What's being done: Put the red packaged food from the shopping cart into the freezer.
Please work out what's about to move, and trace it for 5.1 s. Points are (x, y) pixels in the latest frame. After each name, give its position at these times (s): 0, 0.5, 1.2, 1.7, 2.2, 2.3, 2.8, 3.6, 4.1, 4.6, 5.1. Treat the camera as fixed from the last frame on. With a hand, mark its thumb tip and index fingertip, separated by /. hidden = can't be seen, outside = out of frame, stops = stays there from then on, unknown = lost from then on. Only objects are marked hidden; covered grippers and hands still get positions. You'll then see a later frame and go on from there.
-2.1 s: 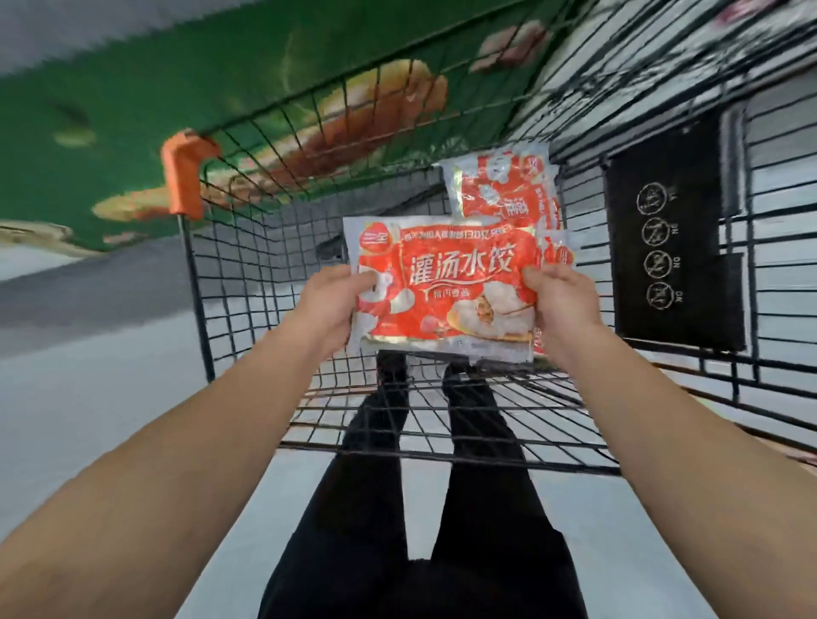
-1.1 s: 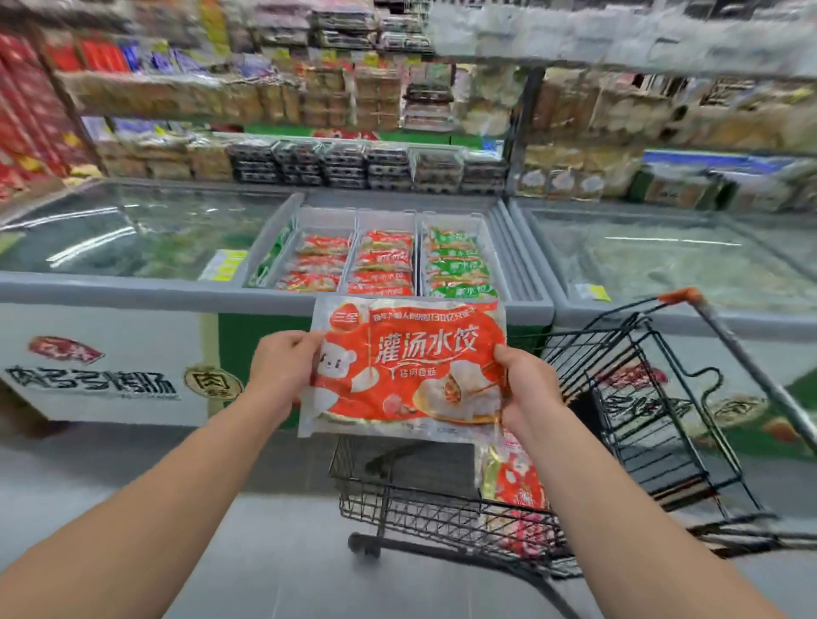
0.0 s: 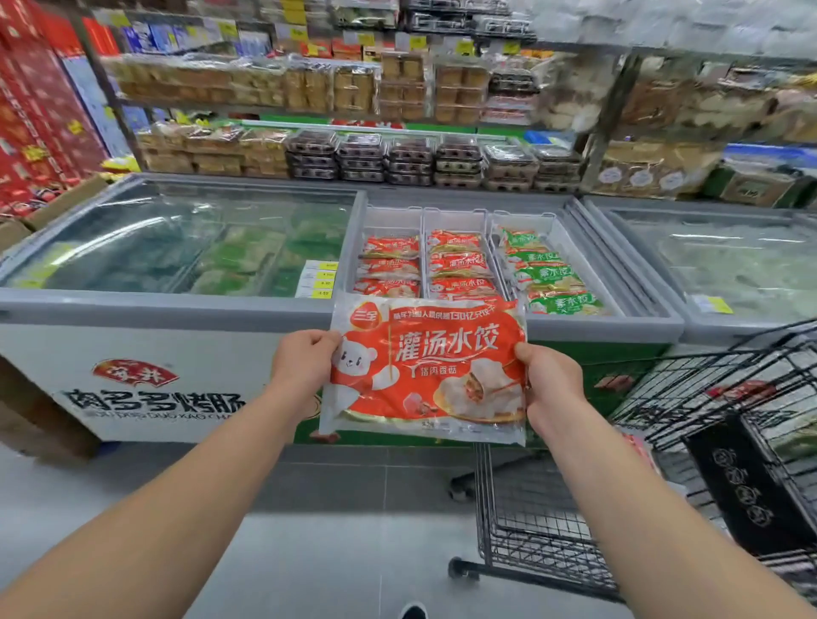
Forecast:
red dumpling bag with clear edges: (426, 369) (398, 341) (396, 276) (407, 291) (391, 289) stops
left hand: (336, 330)/(340, 360) (331, 298)/(334, 321) (345, 238)/(349, 244) (380, 259)/(381, 259) (383, 255)/(378, 257) (385, 257)/(375, 258) (389, 265)/(385, 264) (433, 325)/(444, 321) (517, 460)/(524, 446) (614, 481)/(607, 463) (662, 456)/(649, 443)
right hand: (511, 349)/(508, 348) (450, 307)/(451, 308) (428, 245)/(427, 243) (438, 256)/(434, 254) (409, 263)/(410, 260) (404, 265)/(408, 262) (409, 260)/(416, 260) (459, 353)/(475, 354) (574, 557)/(594, 554) (709, 563)/(721, 554) (730, 492)/(735, 490)

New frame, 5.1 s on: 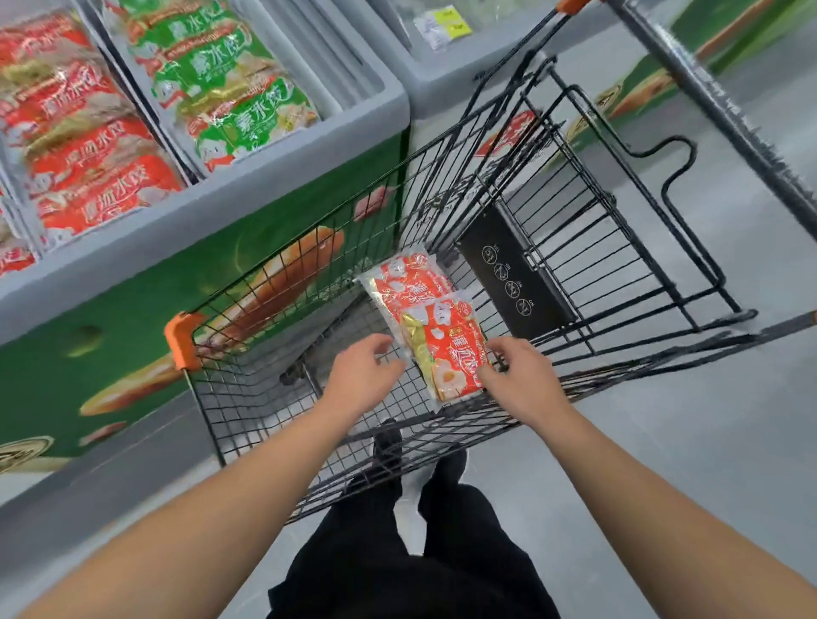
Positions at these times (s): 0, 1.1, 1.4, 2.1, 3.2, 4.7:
red dumpling bag with gold strip: (447, 347) (449, 345) (405, 368) (393, 389) outside outside
left hand: (401, 360)/(391, 336) (427, 323)/(427, 321) (376, 379)/(373, 377) (346, 406)/(342, 410) outside outside
right hand: (476, 366)/(485, 345) (457, 350)/(458, 353) (446, 378)/(451, 380) (434, 368)/(428, 368) (385, 433)/(357, 466) outside

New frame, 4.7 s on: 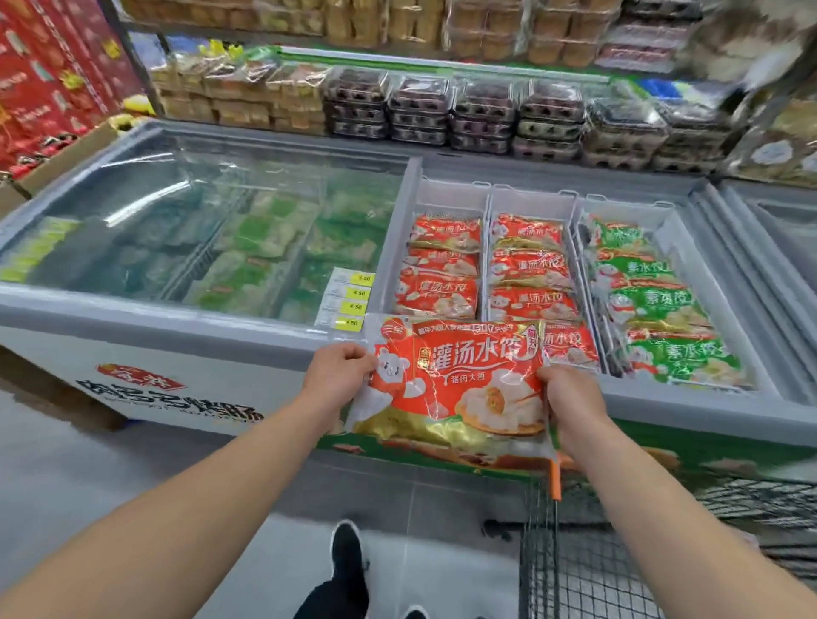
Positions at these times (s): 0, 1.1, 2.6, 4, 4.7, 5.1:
red dumpling bag with gold strip: (453, 389) (455, 270) (442, 257) stops
left hand: (376, 357)/(380, 366) (430, 232)/(428, 234) (470, 322)/(478, 304) outside outside outside/(708, 615)
right hand: (537, 373)/(524, 376) (486, 238)/(488, 238) (519, 360)/(539, 351) outside outside outside

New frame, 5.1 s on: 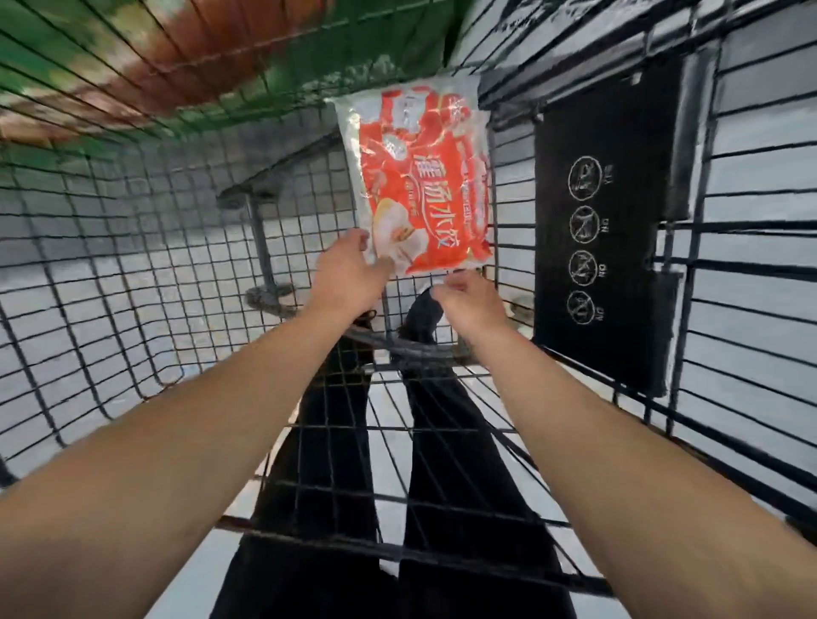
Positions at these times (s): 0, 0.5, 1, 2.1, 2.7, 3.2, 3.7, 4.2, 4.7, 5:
red dumpling bag with clear edges: (415, 179) (399, 199) (364, 292) (305, 321) outside hidden hidden hidden hidden hidden
left hand: (391, 254)/(367, 237) (366, 255)/(360, 264) (278, 275)/(272, 274) (152, 333)/(133, 352) unknown
right hand: (436, 289)/(446, 294) (423, 275)/(424, 275) (438, 284)/(429, 288) (417, 328)/(398, 337) unknown

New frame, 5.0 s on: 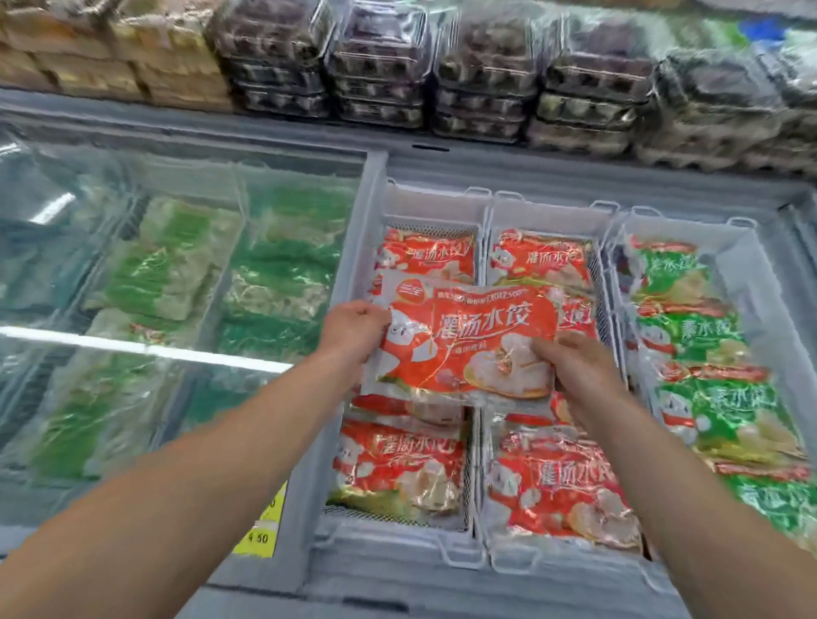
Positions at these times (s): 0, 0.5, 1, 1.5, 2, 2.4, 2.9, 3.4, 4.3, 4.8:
red dumpling bag with clear edges: (462, 341) (436, 261) (428, 253) stops
left hand: (392, 321)/(393, 325) (396, 222)/(399, 235) (414, 234)/(401, 227) (411, 321)/(400, 303) (371, 588)/(374, 528) outside outside outside outside outside
right hand: (524, 335)/(529, 347) (473, 244)/(479, 248) (461, 248)/(466, 245) (459, 340)/(472, 323) outside/(484, 586) outside outside outside outside outside

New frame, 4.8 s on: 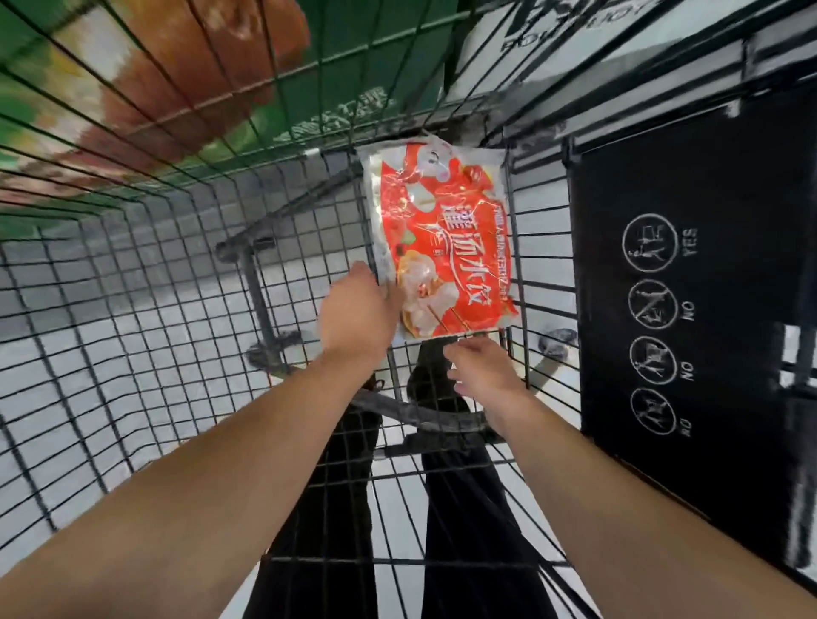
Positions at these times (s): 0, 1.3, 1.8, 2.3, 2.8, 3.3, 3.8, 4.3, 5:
red three-delicacy dumpling bag: (440, 240) (348, 346) (303, 390) outside hidden hidden hidden hidden hidden
left hand: (392, 278)/(371, 288) (257, 299)/(255, 295) (155, 390)/(151, 407) outside unknown
right hand: (441, 344)/(447, 356) (409, 364)/(405, 365) (425, 370)/(405, 380) outside unknown

